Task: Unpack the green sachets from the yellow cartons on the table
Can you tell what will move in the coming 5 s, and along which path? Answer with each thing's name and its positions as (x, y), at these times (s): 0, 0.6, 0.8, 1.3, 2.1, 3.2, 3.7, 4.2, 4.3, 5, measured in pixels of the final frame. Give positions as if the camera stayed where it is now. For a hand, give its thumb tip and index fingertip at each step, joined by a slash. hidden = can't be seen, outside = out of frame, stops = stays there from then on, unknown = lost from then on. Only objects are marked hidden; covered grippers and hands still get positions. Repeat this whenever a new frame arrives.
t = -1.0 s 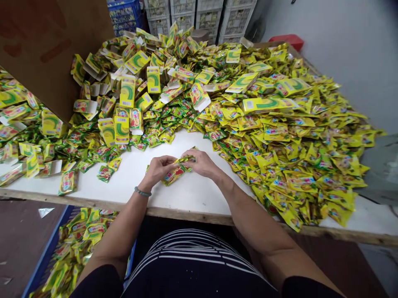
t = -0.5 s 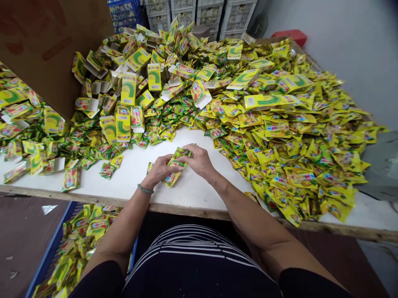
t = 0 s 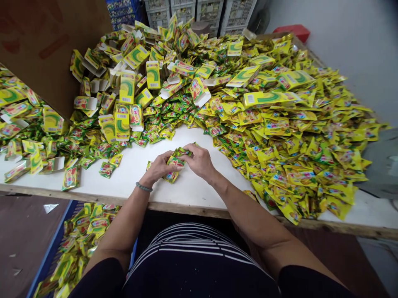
bunch of green sachets: hidden (199, 149) (199, 149) hidden hidden (192, 150) (189, 152) (186, 152) (185, 157) (180, 158)
left hand: (182, 170)/(181, 158) (183, 167)/(181, 162) (182, 163)/(179, 159) (181, 162)/(172, 152) (184, 167)/(181, 163) (129, 166)/(126, 171) (169, 136)/(162, 132) (182, 160)/(181, 154) (182, 164)/(182, 159) (125, 124)/(113, 121)
right hand: (181, 155)/(182, 153) (176, 158)/(177, 163) (173, 158)/(174, 158) (176, 154)/(177, 151) (179, 151)/(180, 153) (190, 152)/(194, 145) (188, 154)/(189, 148) (183, 150)/(186, 150) (181, 155)/(185, 156) (177, 157)/(181, 159)

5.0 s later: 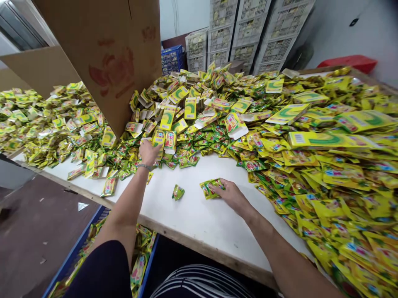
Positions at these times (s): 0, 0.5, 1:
bunch of green sachets: (211, 188) (223, 179) (220, 186)
yellow carton: (158, 144) (187, 164) (200, 193)
left hand: (162, 146)/(152, 142) (192, 170)/(181, 158) (199, 184)/(204, 187)
right hand: (207, 186)/(210, 188) (221, 176)/(220, 176) (217, 188)/(214, 183)

